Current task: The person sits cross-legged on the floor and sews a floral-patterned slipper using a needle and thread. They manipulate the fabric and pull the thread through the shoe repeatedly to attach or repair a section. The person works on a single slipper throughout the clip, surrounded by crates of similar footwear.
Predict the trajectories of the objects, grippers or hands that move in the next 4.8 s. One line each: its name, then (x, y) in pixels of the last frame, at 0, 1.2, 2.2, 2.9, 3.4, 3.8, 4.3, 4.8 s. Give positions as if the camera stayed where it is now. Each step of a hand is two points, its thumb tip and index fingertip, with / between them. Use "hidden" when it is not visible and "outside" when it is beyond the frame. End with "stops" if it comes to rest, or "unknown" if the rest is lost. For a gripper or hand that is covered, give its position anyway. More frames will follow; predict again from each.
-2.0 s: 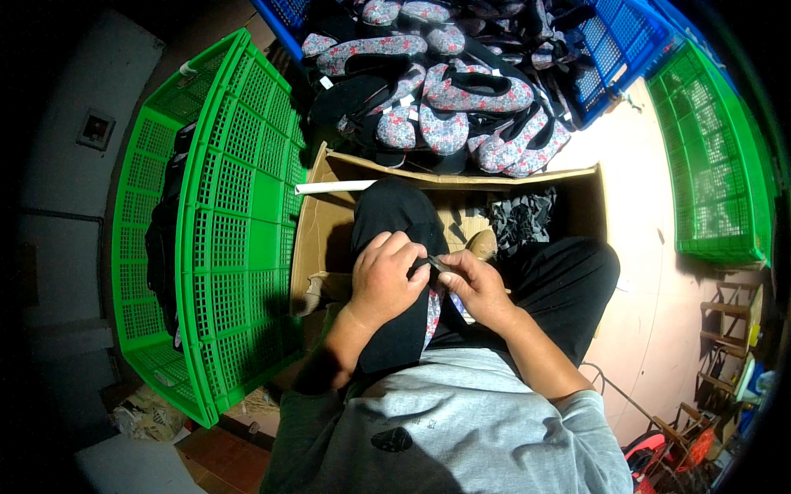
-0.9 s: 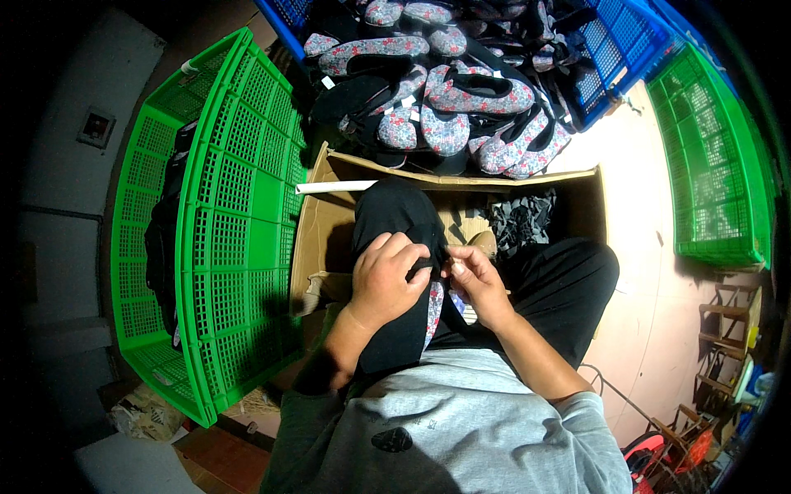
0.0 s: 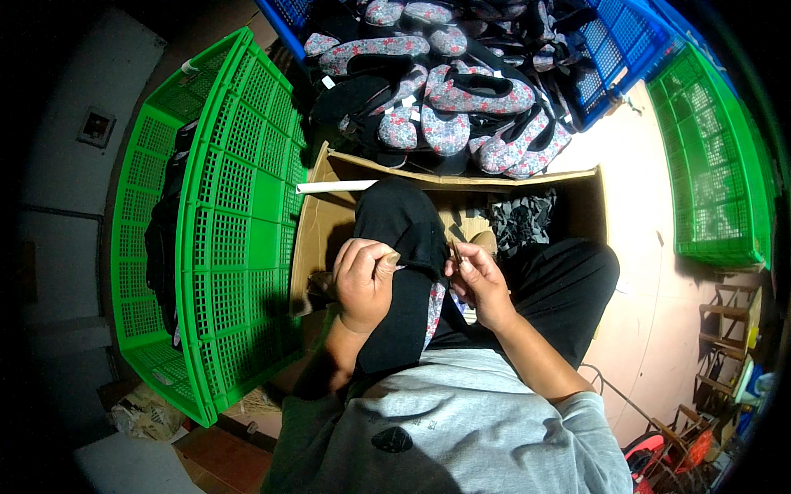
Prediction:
black slipper with floral lining: (405, 294) (402, 294) (403, 296) (405, 296) (403, 295) (367, 265) (375, 252) (402, 233)
small metal thread snips: (456, 256) (457, 278) (464, 274) (467, 274) (469, 273) (465, 292) (463, 296) (483, 273)
left hand: (398, 252)/(389, 255) (379, 279)/(370, 272) (372, 281)/(373, 282) (378, 281)/(379, 282) (379, 271)/(371, 263) (328, 251)/(323, 239) (335, 241)/(337, 231) (397, 253)/(377, 229)
right hand: (465, 261)/(451, 247) (442, 295)/(444, 285) (440, 293)/(452, 283) (453, 275)/(454, 281) (455, 275)/(457, 281) (447, 317)/(435, 291) (440, 327)/(439, 279) (461, 290)/(455, 258)

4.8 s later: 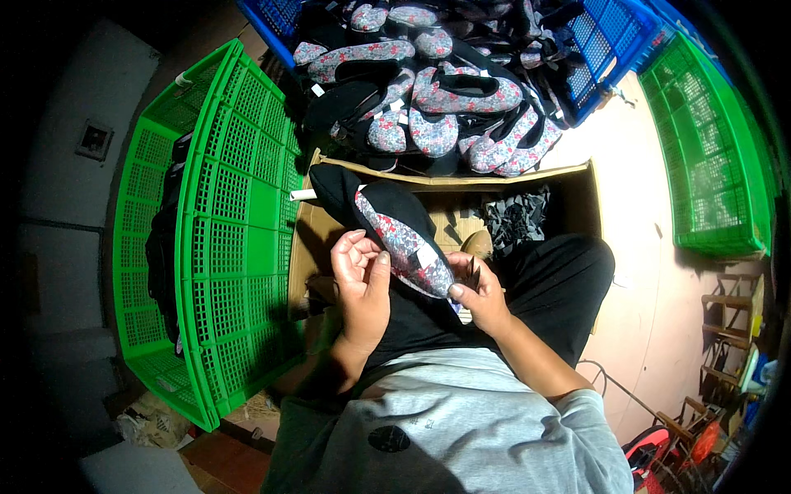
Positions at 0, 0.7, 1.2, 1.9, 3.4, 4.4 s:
small metal thread snips: (472, 272) (477, 267) (470, 277) (450, 291) (444, 282) (444, 282)
left hand: (384, 255)/(364, 232) (435, 281)/(426, 261) (440, 284)/(430, 261) (421, 292)/(412, 288) (428, 281)/(417, 277) (428, 280)/(417, 278)
right hand: (450, 289)/(444, 258) (456, 277)/(447, 255) (441, 295)/(439, 262) (429, 313)/(429, 276) (442, 295)/(447, 278) (441, 297)/(446, 279)

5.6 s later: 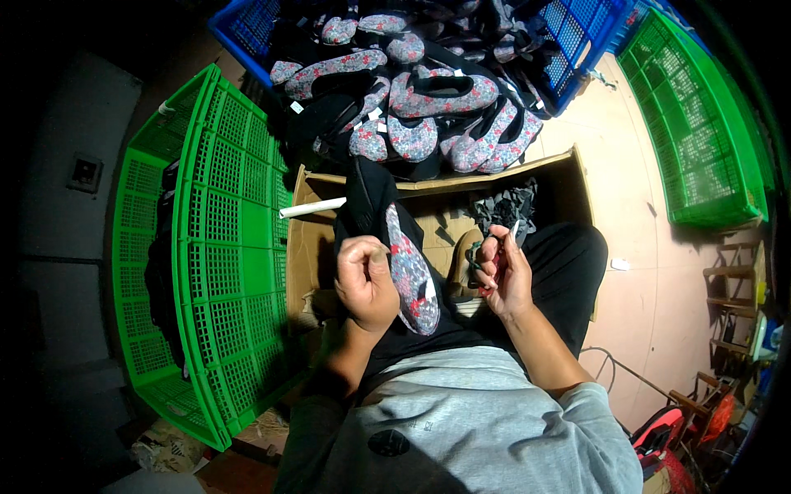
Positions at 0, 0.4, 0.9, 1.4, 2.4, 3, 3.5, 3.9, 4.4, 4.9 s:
black slipper with floral lining: (398, 253) (445, 221) (508, 206) (539, 189) (492, 218) (452, 238) (453, 241) (427, 217) (468, 226) (446, 285)
small metal thread snips: (504, 251) hidden hidden hidden hidden (513, 244) (511, 244) (527, 238) (527, 232) (505, 304)
left hand: (380, 250)/(375, 248) (418, 193)/(411, 189) (494, 212)/(487, 207) (442, 230)/(445, 218) (469, 253)/(469, 227) (439, 234)/(454, 231) (436, 236)/(454, 235) (412, 230)/(420, 218) (459, 244)/(464, 246) (436, 286)/(432, 288)
right hand: (513, 232)/(493, 231) (451, 288)/(475, 232) (531, 230)/(521, 229) (578, 220)/(563, 216) (492, 247)/(493, 237) (483, 248)/(489, 229) (483, 245)/(484, 231) (509, 235)/(502, 224) (498, 239)/(503, 219) (476, 311)/(479, 286)

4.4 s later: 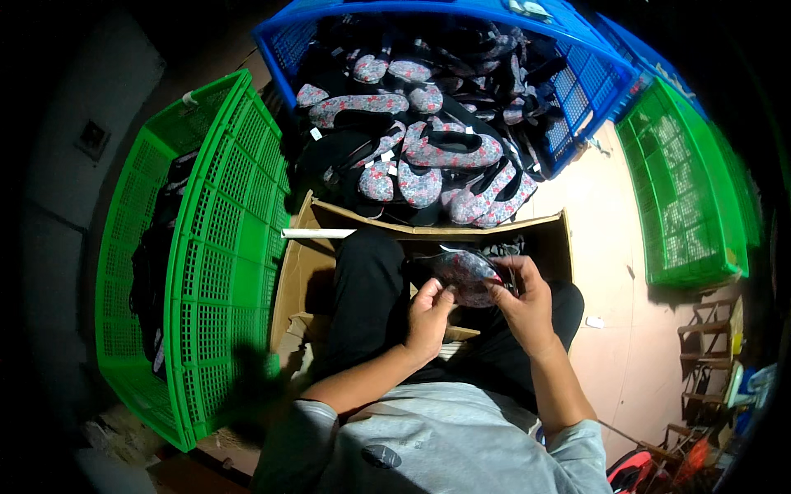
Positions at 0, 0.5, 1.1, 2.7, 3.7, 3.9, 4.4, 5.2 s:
black slipper with floral lining: (463, 272) (437, 322) (409, 333) (404, 311) (390, 320) (394, 317) (392, 317) (384, 305)
small metal thread snips: (515, 282) (489, 344) (425, 356) (428, 295) (461, 285) (463, 285) (424, 304) (423, 308)
left hand: (452, 287)/(456, 289) (429, 321)/(424, 324) (393, 334)/(385, 331) (387, 341)/(376, 331) (374, 321)/(374, 295) (376, 322)/(376, 296) (377, 313)/(380, 292) (365, 273)/(360, 267)
right hand: (489, 286)/(496, 268) (462, 348)/(468, 326) (414, 370)/(414, 344) (400, 297)/(407, 293) (447, 283)/(436, 278) (446, 288)/(445, 282) (414, 315)/(418, 309) (406, 317)/(407, 312)

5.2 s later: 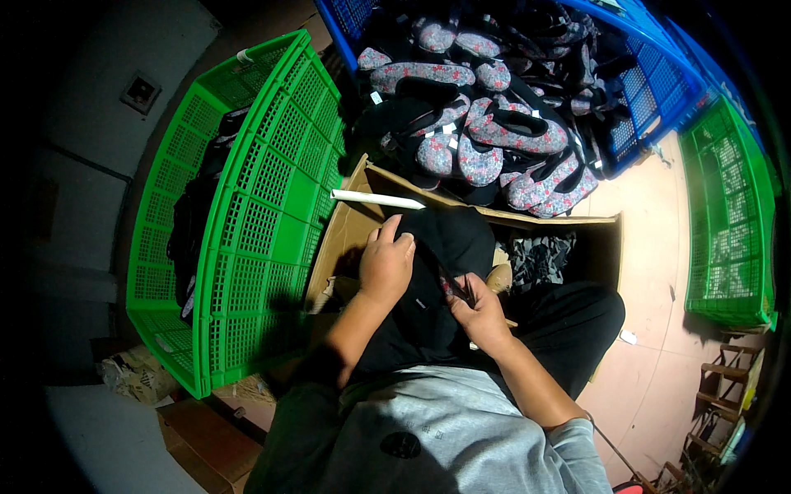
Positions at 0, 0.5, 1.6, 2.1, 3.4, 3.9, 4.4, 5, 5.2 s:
black slipper with floral lining: (426, 282) (420, 283) (415, 310) (414, 316) (416, 311) (418, 308) (419, 300) (424, 297) (428, 295)
small metal thread snips: (466, 291) (454, 295) (474, 322) (470, 320) (471, 333) (471, 333) (474, 329) (478, 317) (476, 312)
left hand: (411, 245)/(407, 238) (398, 246)/(401, 231) (444, 296)/(458, 279) (458, 302)/(456, 300) (496, 233)/(508, 222) (423, 218)/(428, 204) (395, 236)/(399, 219) (406, 258)/(423, 212) (414, 267)/(434, 214)
right hand: (447, 297)/(449, 292) (439, 305)/(439, 297) (462, 327)/(465, 314) (458, 327)/(464, 316) (445, 342)/(450, 328) (447, 341)/(451, 329) (453, 332)/(455, 328) (466, 331)/(456, 306) (468, 329)/(457, 307)

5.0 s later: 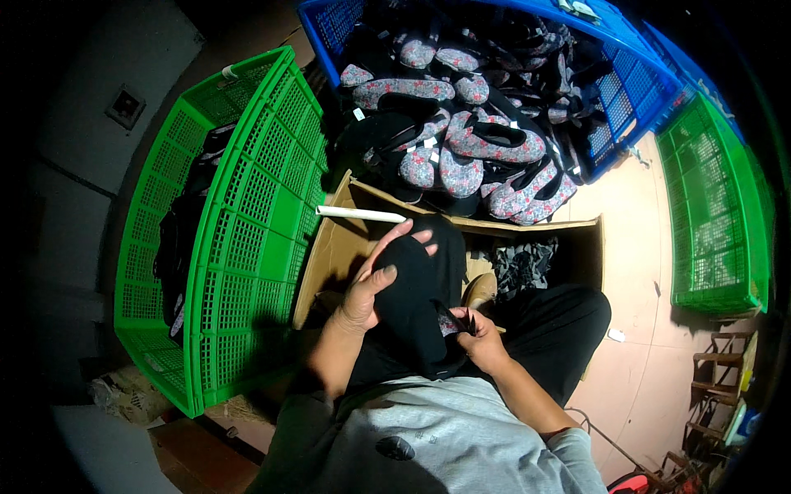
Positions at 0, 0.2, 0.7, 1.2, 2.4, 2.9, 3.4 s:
black slipper with floral lining: (414, 306) (417, 305) (417, 295) (438, 292) (447, 270) (485, 331) (517, 314)
small metal thread snips: (467, 324) (464, 319) (465, 311) (522, 292) (519, 308) hidden hidden
left hand: (396, 268)/(409, 224) (404, 276)/(420, 225) (389, 229)/(381, 209) (368, 222)/(375, 224) (454, 283)/(452, 271) (475, 343)/(489, 337) (478, 334)/(487, 330)
right hand: (456, 338)/(445, 314) (457, 336)/(446, 315) (467, 318)/(459, 302) (500, 284)/(496, 280) (497, 293)/(497, 288) (559, 267)/(539, 259) (586, 274)/(570, 270)

